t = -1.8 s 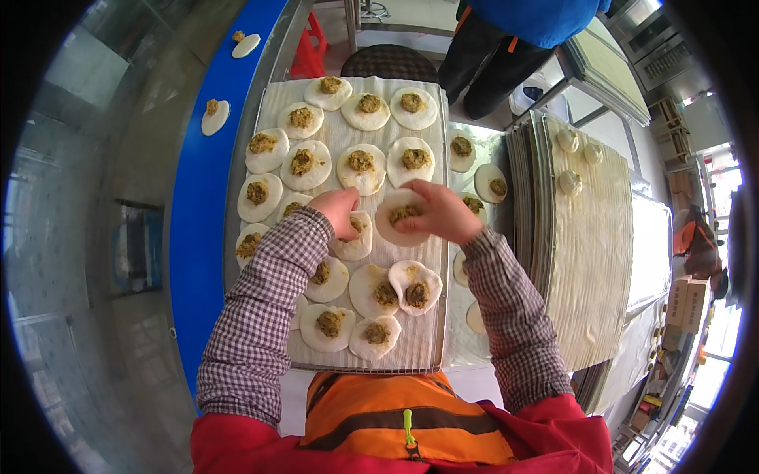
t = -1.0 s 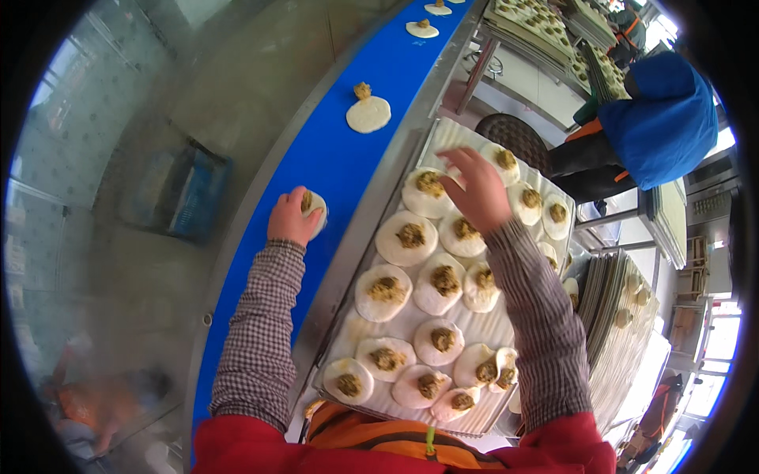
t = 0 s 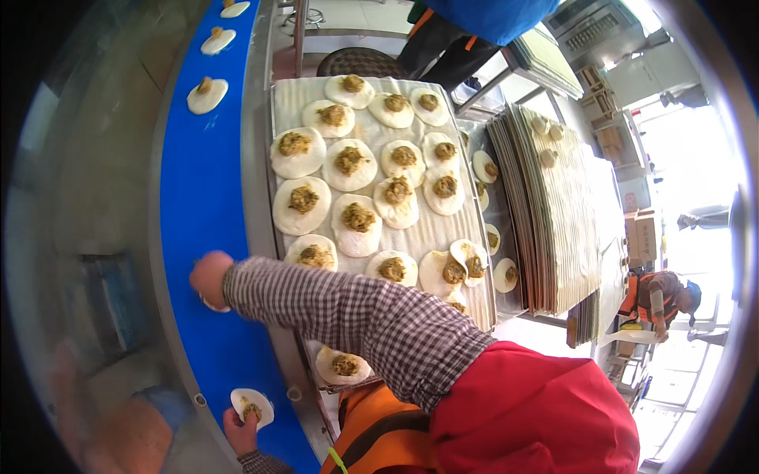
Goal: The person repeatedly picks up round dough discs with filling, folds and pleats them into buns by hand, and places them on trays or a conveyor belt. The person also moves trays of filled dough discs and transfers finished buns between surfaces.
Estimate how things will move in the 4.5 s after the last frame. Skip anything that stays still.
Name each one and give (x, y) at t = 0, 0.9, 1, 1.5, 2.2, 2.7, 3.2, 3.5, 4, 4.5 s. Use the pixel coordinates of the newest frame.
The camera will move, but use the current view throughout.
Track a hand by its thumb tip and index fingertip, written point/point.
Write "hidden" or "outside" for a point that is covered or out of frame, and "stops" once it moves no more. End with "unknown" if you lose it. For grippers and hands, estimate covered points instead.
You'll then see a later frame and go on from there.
dough disc with filling: (251, 408) (430, 237) stops
dough disc with filling: (216, 296) (462, 223) stops
dough disc with filling: (208, 95) (208, 95) (208, 95) (236, 332) (260, 432) (276, 448) (568, 252) hidden hidden hidden
dough disc with filling: (218, 40) (218, 40) (218, 40) (210, 223) (221, 376) (562, 239) (549, 190) (565, 195) stops
dough disc with filling: hidden (228, 34) (228, 34) (228, 34) (228, 34) (228, 34) (228, 34) (205, 326) (287, 340) (306, 432)
dough disc with filling: hidden hidden hidden (225, 252) (225, 252) (225, 252) (225, 252) (225, 252) (222, 342) (249, 419)
left hand: (252, 415)/(240, 409) (416, 226)/(406, 210) (301, 252)/(280, 238) (226, 331)/(212, 323) (252, 436)/(239, 429) (268, 439)/(248, 427) (569, 247)/(562, 230) (261, 346)/(233, 337) (272, 408)/(257, 404) (300, 450)/(285, 455)
right hand: (227, 310)/(217, 291) (476, 210)/(483, 192) (455, 194)/(454, 177) (200, 218)/(184, 213) (247, 383)/(225, 354) (564, 240)/(562, 229) (563, 189)/(558, 186) (529, 188)/(530, 172) (235, 326)/(218, 321) (266, 403)/(248, 390)

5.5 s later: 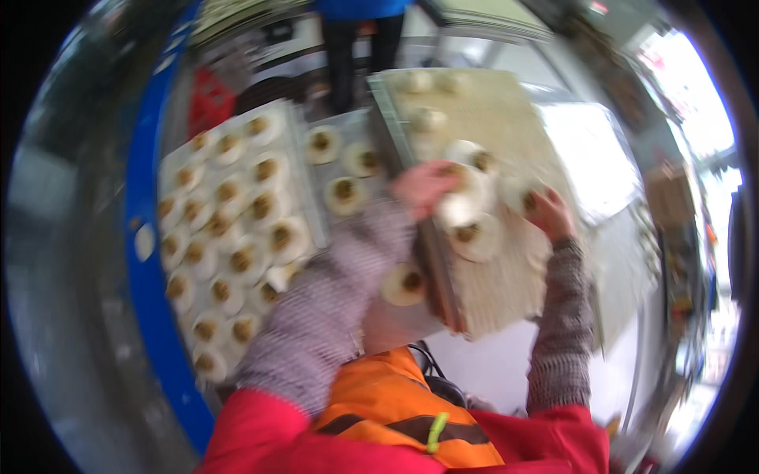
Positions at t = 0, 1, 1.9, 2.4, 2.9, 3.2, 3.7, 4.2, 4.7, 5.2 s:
dough disc with filling: (144, 241) (165, 356) (181, 397) (190, 415) (145, 327) (371, 200) (531, 203) hidden hidden hidden
dough disc with filling: hidden hidden (145, 167) (151, 215) (145, 241) (451, 102) (525, 146) stops
dough disc with filling: hidden hidden (124, 219) (124, 219) (124, 219) (124, 219) (124, 219) (164, 344) (193, 397) (246, 378)
dough disc with filling: hidden hidden (87, 170) (87, 170) (87, 170) (87, 170) (87, 170) (87, 170) (161, 332) (153, 391)
left hand: (448, 182)/(453, 174) (180, 350)/(176, 347) (195, 440)/(204, 434) (177, 426)/(184, 417) (146, 326)/(156, 318) (346, 179)/(367, 171) (527, 205)/(521, 193) (157, 339)/(145, 332) (207, 407)/(192, 400) (219, 443)/(220, 440)
right hand: (543, 193)/(539, 184) (246, 247)/(244, 240) (152, 150)/(141, 150) (144, 215)/(153, 194) (143, 244)/(143, 217) (439, 97)/(449, 86) (541, 141)/(538, 136) (197, 208)/(185, 200) (164, 333)/(159, 321) (176, 400)/(172, 392)

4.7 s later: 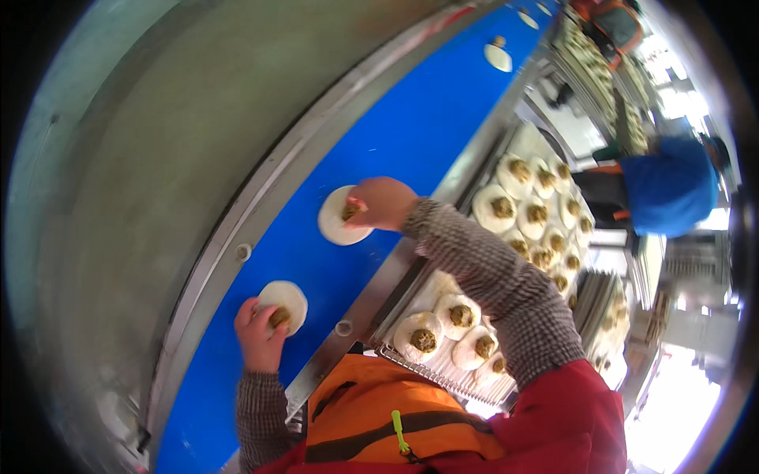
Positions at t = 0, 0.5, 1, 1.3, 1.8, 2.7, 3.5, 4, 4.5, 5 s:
dough disc with filling: (281, 308) (444, 377) (559, 402) (564, 407) hidden hidden (552, 416) stops
dough disc with filling: (345, 214) (307, 306) (591, 407) (565, 408) hidden hidden (568, 410) stops
dough disc with filling: (498, 56) (498, 56) (498, 56) (498, 56) (316, 190) (273, 354) (477, 384) (532, 381) (570, 352) hidden
dough disc with filling: (528, 19) (528, 19) (528, 19) (528, 19) (528, 19) (422, 141) (491, 241) (591, 399) (579, 387) hidden
left hand: (278, 327)/(264, 301) (229, 358)/(222, 347) (551, 407)/(557, 396) (556, 421)/(562, 411) (370, 178)/(351, 157) (272, 355)/(257, 336) (278, 342)/(267, 331) (595, 404)/(592, 398) (597, 379)/(597, 375) (378, 239)/(360, 205)
right hand: (347, 220)/(346, 195) (287, 316)/(284, 296) (581, 405)/(583, 401) (566, 414)/(569, 412) (577, 325)/(580, 318) (420, 140)/(417, 117) (495, 270)/(502, 231) (602, 402)/(599, 397) (581, 396)/(578, 393) (603, 377)/(603, 372)

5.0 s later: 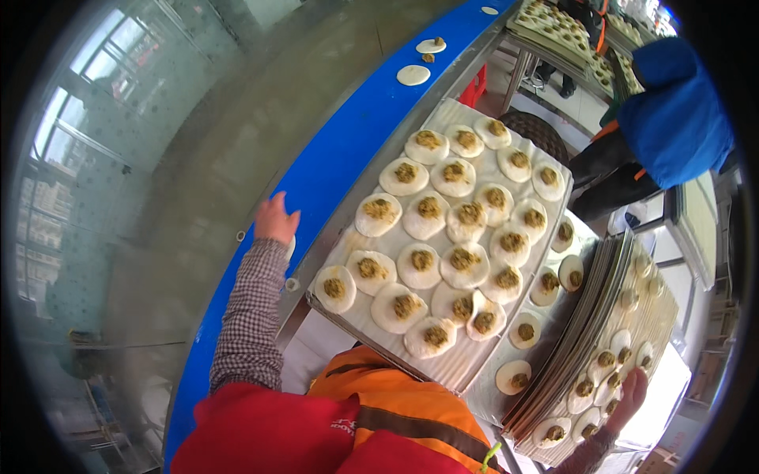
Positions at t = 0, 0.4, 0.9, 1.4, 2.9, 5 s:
dough disc with filling: (286, 245) (269, 303) (252, 368) hidden hidden hidden
dough disc with filling: (413, 75) (413, 75) (375, 143) (311, 197) hidden hidden
dough disc with filling: (431, 46) (431, 46) (431, 46) (431, 46) (262, 266) (261, 258)
dough disc with filling: hidden hidden hidden hidden (421, 43) (292, 174)
left hand: (304, 213)/(289, 192) (259, 300)/(257, 293) (241, 365)/(232, 355) (210, 360)/(204, 355) (269, 273)/(257, 255) (238, 272)/(228, 257)
right hand: (631, 377)/(633, 369) (458, 149)/(460, 145) (374, 125)/(376, 123) (314, 203)/(316, 196) (588, 348)/(592, 340) (291, 182)/(295, 163)

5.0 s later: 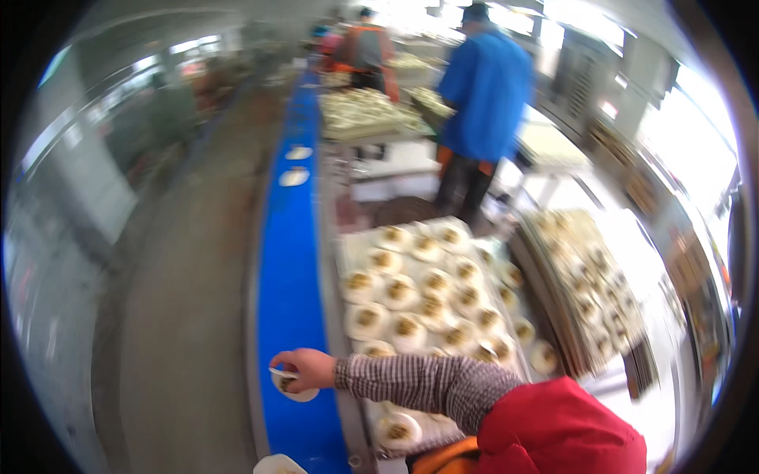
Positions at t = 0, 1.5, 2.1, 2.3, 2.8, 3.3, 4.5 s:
dough disc with filling: (279, 466) (587, 340) (600, 334) (602, 333) (607, 315) (601, 306) (585, 318)
dough disc with filling: (294, 379) (628, 297) stops
left hand: outside (627, 311)/(624, 307) (640, 300)/(635, 297) (639, 305)/(633, 300) (638, 299)/(631, 294) (635, 302)/(628, 298) (627, 296)/(622, 292)
right hand: (289, 387)/(278, 369) (636, 303)/(633, 300) (647, 298)/(645, 294) (647, 295)/(646, 291) (638, 295)/(638, 289) (635, 298)/(633, 293) (634, 296)/(630, 291)

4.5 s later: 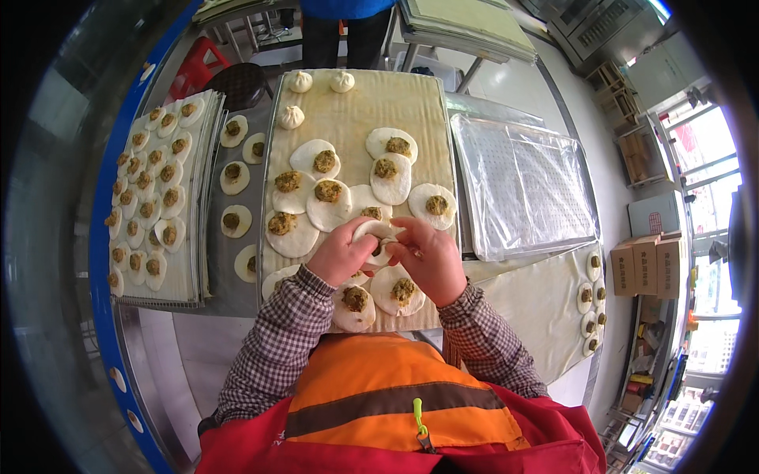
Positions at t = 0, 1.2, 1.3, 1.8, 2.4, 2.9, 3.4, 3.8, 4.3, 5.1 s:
dough disc with filling: (377, 241) (369, 249) (366, 249) (367, 257) (366, 259) (373, 268) (382, 232) (406, 236) (378, 237) (333, 111)
left hand: (374, 239)/(384, 228) (350, 221)/(372, 235) (352, 220)/(369, 236) (359, 219)/(376, 238) (365, 226)/(375, 241) (372, 222)/(397, 258) (366, 188)/(394, 222) (396, 184)/(419, 226) (361, 182)/(395, 222) (220, 145)/(255, 143)
right hand: (394, 248)/(394, 235) (383, 252)/(386, 234) (383, 252)/(386, 235) (382, 259)/(383, 248) (379, 266)/(382, 251) (383, 285)/(389, 274) (449, 210)/(452, 208) (444, 225)/(443, 220) (393, 244)/(396, 226) (328, 128)/(338, 95)

